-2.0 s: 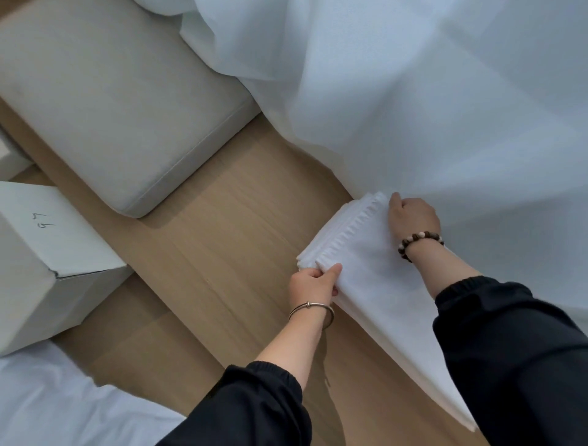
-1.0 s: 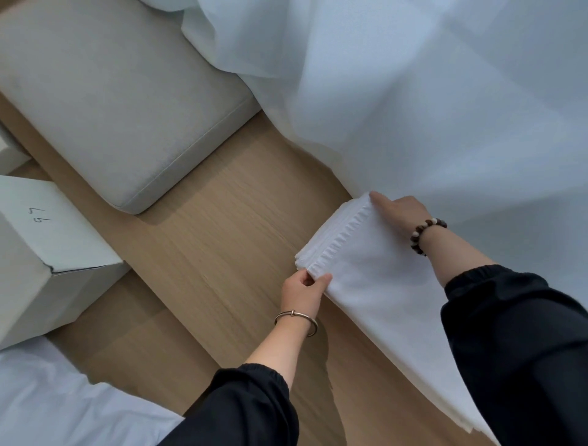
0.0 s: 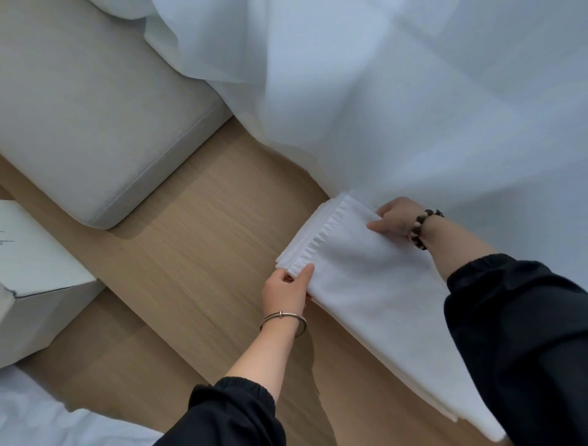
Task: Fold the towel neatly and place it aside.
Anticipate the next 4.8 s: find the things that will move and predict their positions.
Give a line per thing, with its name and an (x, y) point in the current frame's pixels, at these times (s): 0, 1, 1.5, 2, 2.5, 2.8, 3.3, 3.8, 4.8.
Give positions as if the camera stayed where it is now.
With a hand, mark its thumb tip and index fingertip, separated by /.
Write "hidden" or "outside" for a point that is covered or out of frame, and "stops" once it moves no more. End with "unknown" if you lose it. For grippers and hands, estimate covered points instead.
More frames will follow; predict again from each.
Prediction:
folded white towel: (390, 294) (392, 291) (391, 291) (386, 289) (390, 287) (389, 290) (391, 286) (395, 287) (407, 300)
left hand: (310, 265)/(303, 282) (300, 277)/(304, 271) (316, 272)/(316, 277) (303, 268)/(306, 269) (306, 260)/(312, 268) (299, 263)/(298, 283) (298, 258)/(295, 274) (301, 264)/(293, 261) (402, 309)/(412, 283)
right hand: (366, 223)/(376, 227) (361, 212)/(368, 217) (373, 202)/(375, 207) (368, 205)/(367, 202) (377, 193)/(384, 218) (410, 220)/(410, 243) (408, 217)/(410, 240) (410, 217)/(411, 241) (475, 272)/(482, 305)

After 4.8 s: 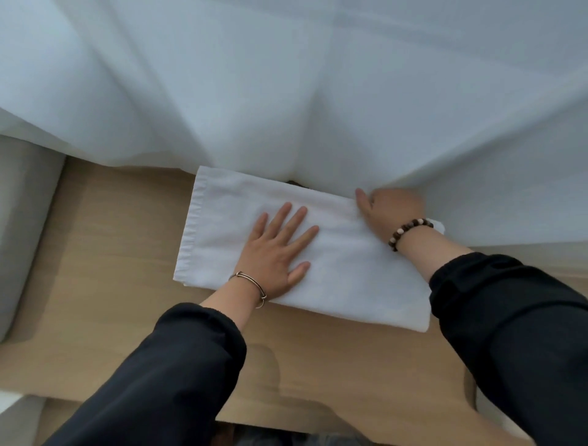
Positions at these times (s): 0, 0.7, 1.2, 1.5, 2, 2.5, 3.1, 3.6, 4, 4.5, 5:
left hand: (305, 260)/(309, 229) (339, 247)/(346, 211) (329, 259)/(333, 223) (319, 268)/(322, 236) (318, 269)/(322, 237) (317, 269)/(322, 236) (324, 224)/(320, 207) (366, 187)/(341, 204) (393, 206)/(364, 216) (382, 235)/(397, 189) (364, 257)/(373, 219)
right hand: (359, 187)/(379, 213) (406, 206)/(409, 211) (385, 264)/(406, 234) (398, 245)/(422, 221) (438, 217)/(424, 233) (429, 215)/(421, 235) (427, 221)/(424, 247) (435, 217)/(419, 229) (428, 240)/(425, 228) (449, 217)/(424, 240) (442, 223)/(419, 241)

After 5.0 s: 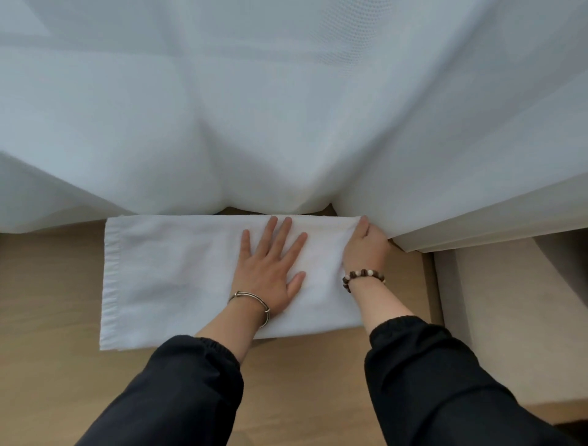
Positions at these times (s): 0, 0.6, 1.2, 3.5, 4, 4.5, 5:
left hand: (301, 269)/(302, 229) (228, 254)/(226, 218) (141, 270)/(130, 235) (142, 326)/(148, 316) (133, 334)/(121, 332) (138, 333)/(119, 335) (141, 333)/(125, 333)
right hand: (368, 218)/(352, 240) (319, 249)/(334, 220) (182, 274)/(181, 235) (132, 316)/(130, 309) (121, 321)/(120, 314) (132, 320)/(133, 311) (125, 319)/(129, 316)

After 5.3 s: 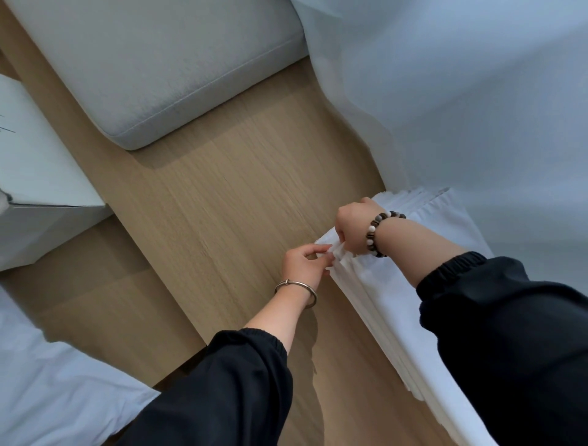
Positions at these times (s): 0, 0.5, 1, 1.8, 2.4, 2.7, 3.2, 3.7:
folded white towel: (458, 313) (458, 313) (451, 318) (452, 313) (439, 299) (448, 320) stops
left hand: (333, 255)/(333, 250) (338, 262)/(336, 252) (336, 262)/(339, 258) (350, 245)/(353, 255) (348, 255)/(345, 259) (390, 255)/(407, 224) (426, 261)/(445, 230) (440, 277)/(465, 245)
right hand: (345, 234)/(346, 238) (367, 249)/(353, 250) (354, 246)/(347, 246) (434, 184)/(433, 180) (451, 175)/(442, 209) (518, 247)/(498, 240) (447, 272)/(472, 251) (487, 343)/(515, 322)

